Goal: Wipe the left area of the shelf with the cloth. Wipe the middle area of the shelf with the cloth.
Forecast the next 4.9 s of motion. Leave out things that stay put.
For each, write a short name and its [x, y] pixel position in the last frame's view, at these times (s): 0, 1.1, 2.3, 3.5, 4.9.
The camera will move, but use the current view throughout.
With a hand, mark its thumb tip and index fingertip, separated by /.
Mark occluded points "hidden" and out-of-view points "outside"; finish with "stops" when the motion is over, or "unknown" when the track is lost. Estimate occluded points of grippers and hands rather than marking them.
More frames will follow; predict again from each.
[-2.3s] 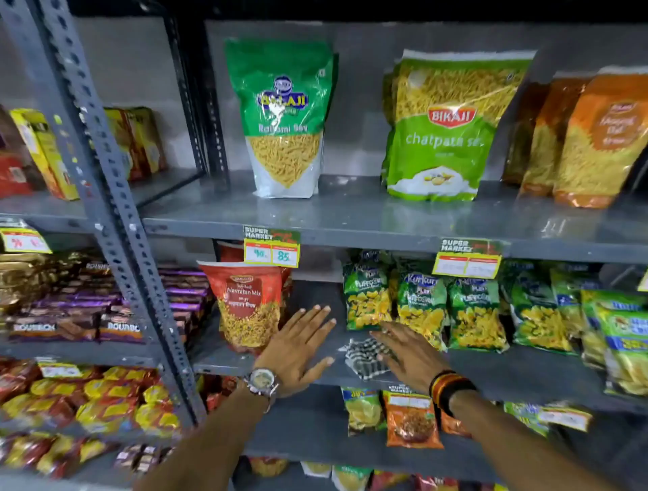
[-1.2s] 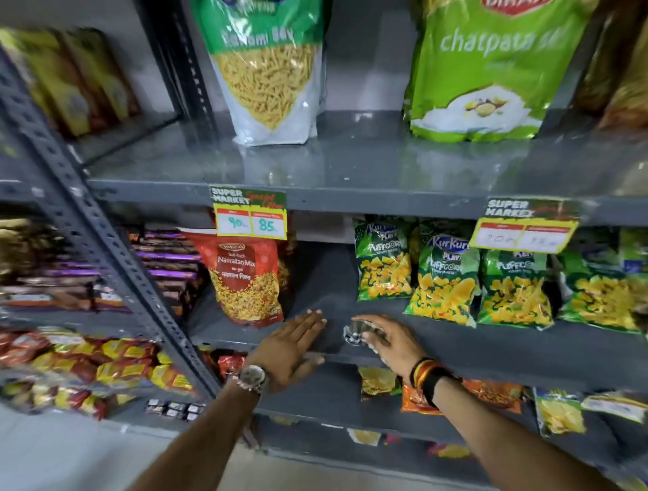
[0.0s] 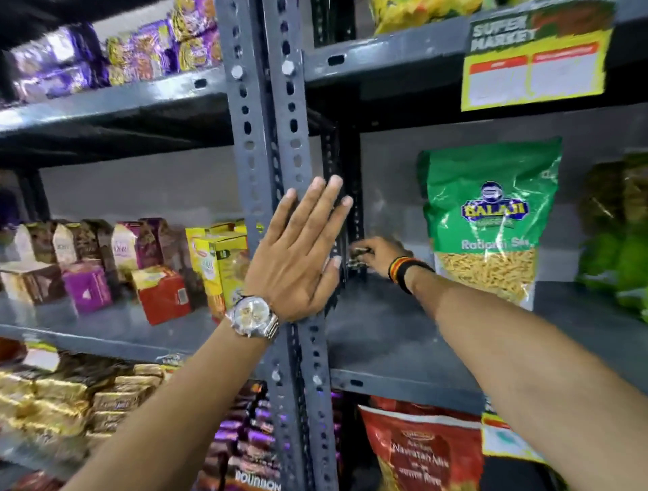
black and white checkered cloth: [357, 259] [353, 345] [397, 336] [575, 394] outside
left hand: [334, 251]/[338, 193] [332, 267]/[330, 208] [336, 291]/[328, 230] [467, 396]/[436, 316] [520, 408]/[478, 332]
right hand: [360, 257]/[348, 249] [365, 346]/[342, 334] [414, 341]/[391, 327] [591, 392]/[546, 379] outside/[626, 366]

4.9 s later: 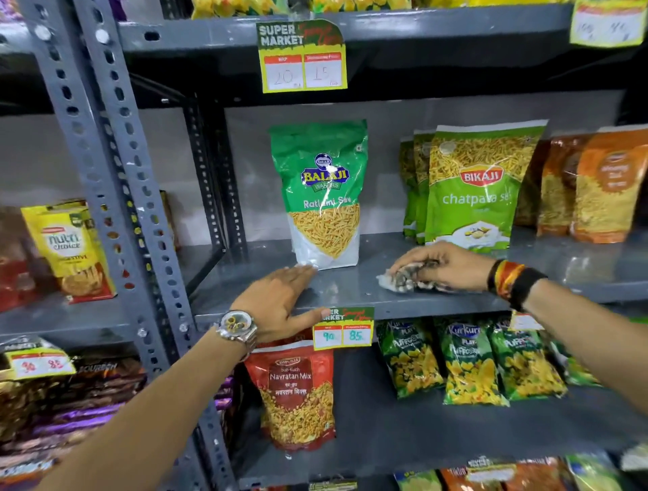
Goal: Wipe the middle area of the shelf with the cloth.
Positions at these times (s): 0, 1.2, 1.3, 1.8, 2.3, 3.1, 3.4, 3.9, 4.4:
black and white checkered cloth: [410, 277] [380, 255] [396, 262] [382, 265] [398, 260] [455, 249] [459, 248] [445, 263] [459, 267]
left hand: [327, 309]/[314, 268] [357, 307]/[341, 270] [359, 307]/[341, 271] [355, 308]/[334, 268] [355, 308]/[333, 269] [366, 308]/[346, 268] [428, 305]/[396, 265] [445, 300]/[403, 266] [441, 300]/[403, 266]
right hand: [414, 278]/[393, 273] [387, 257]/[368, 253] [396, 262]/[377, 255] [388, 262]/[368, 259] [399, 260]/[383, 255] [462, 251]/[438, 244] [469, 247]/[450, 242] [453, 262]/[436, 258] [471, 266]/[449, 261]

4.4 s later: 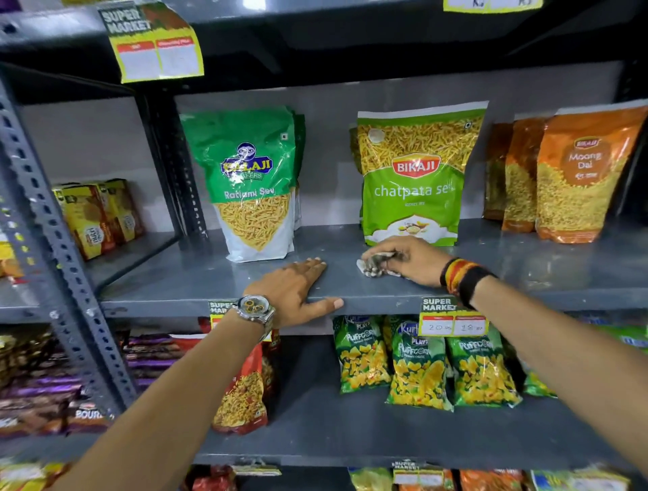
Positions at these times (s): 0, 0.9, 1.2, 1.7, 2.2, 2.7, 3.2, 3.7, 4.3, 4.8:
black and white checkered cloth: [378, 264] [434, 238] [439, 250] [475, 259] [358, 236] [360, 273] [429, 287] [429, 269] [485, 230] [477, 241]
left hand: [339, 299]/[323, 260] [381, 296]/[360, 256] [409, 298]/[383, 259] [412, 299]/[382, 258] [328, 297]/[312, 259] [324, 300]/[313, 260] [340, 299]/[324, 257] [386, 299]/[358, 258] [400, 293]/[371, 251] [454, 297]/[425, 255]
right hand: [390, 264]/[367, 258] [442, 235]/[419, 229] [441, 250]/[422, 246] [477, 258]/[456, 253] [371, 231]/[350, 230] [369, 270]/[351, 267] [437, 281]/[412, 278] [442, 261]/[417, 257] [484, 233]/[463, 223] [474, 239]/[455, 237]

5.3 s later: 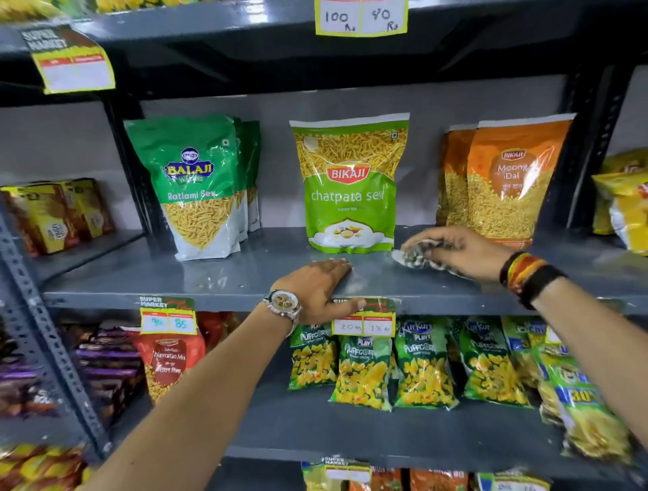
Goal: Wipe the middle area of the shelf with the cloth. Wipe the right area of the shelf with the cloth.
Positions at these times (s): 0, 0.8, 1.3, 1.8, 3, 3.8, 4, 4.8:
black and white checkered cloth: [421, 255] [431, 227] [444, 287] [417, 223] [425, 234] [406, 254] [441, 252] [421, 281]
left hand: [362, 301]/[345, 265] [389, 295]/[369, 259] [400, 297]/[377, 261] [404, 300]/[378, 258] stops
right hand: [425, 257]/[405, 252] [438, 224]/[423, 221] [458, 283]/[435, 279] [424, 225]/[410, 220] [425, 235]/[415, 229] [408, 255]/[393, 251] [440, 254]/[422, 248] [427, 281]/[409, 272]

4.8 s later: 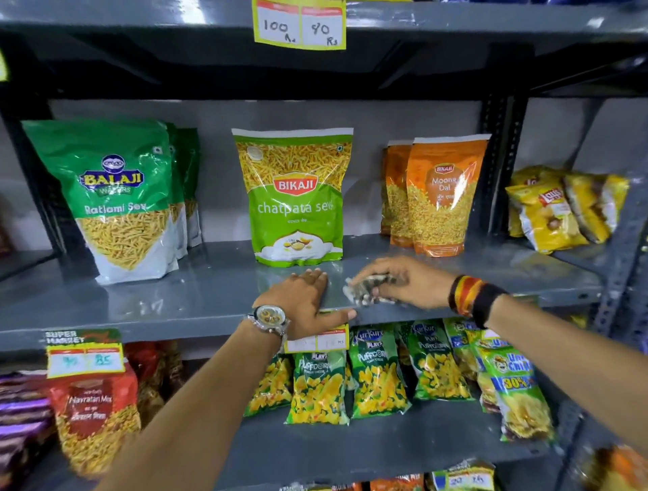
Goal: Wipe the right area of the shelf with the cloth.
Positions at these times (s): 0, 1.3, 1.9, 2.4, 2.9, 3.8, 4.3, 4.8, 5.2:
black and white checkered cloth: [370, 290] [456, 252] [499, 236] [501, 282] [524, 286] [511, 254] [516, 226] [463, 221] [468, 237]
left hand: [352, 314]/[324, 273] [436, 312]/[389, 267] [462, 299]/[413, 262] [468, 305]/[427, 264] [470, 304]/[430, 263] [486, 300]/[446, 260] stops
right hand: [376, 289]/[358, 281] [457, 257]/[440, 245] [501, 236]/[483, 226] [512, 281]/[490, 274] [537, 284]/[515, 278] [527, 256]/[509, 251] [527, 225]/[510, 218] [475, 220]/[463, 216] [478, 238]/[461, 234]

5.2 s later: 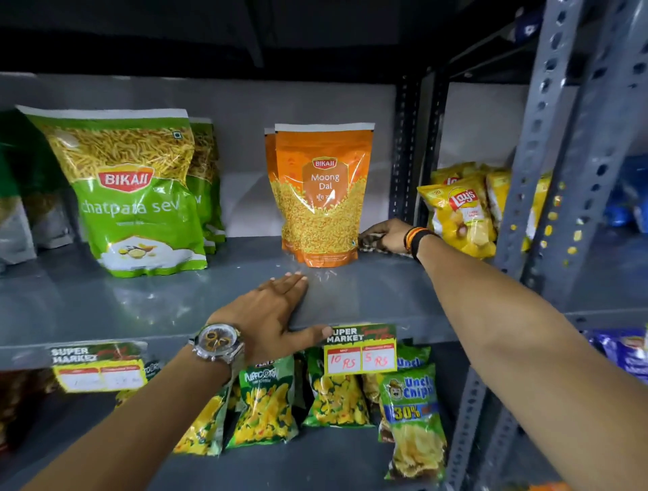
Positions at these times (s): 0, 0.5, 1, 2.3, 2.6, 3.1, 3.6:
black and white checkered cloth: [375, 242] [398, 265] [338, 299] [163, 286] [47, 359] [221, 478] [239, 474]
left hand: [328, 329]/[309, 272] [272, 336]/[269, 276] [203, 345]/[209, 287] [43, 362]/[37, 292] [8, 369]/[17, 304] outside/[105, 470] outside
right hand: [382, 244]/[366, 238] [396, 266]/[376, 253] [349, 302]/[328, 290] [159, 283]/[151, 278] [33, 364]/[12, 349] [232, 478]/[205, 465] outside/[232, 462]

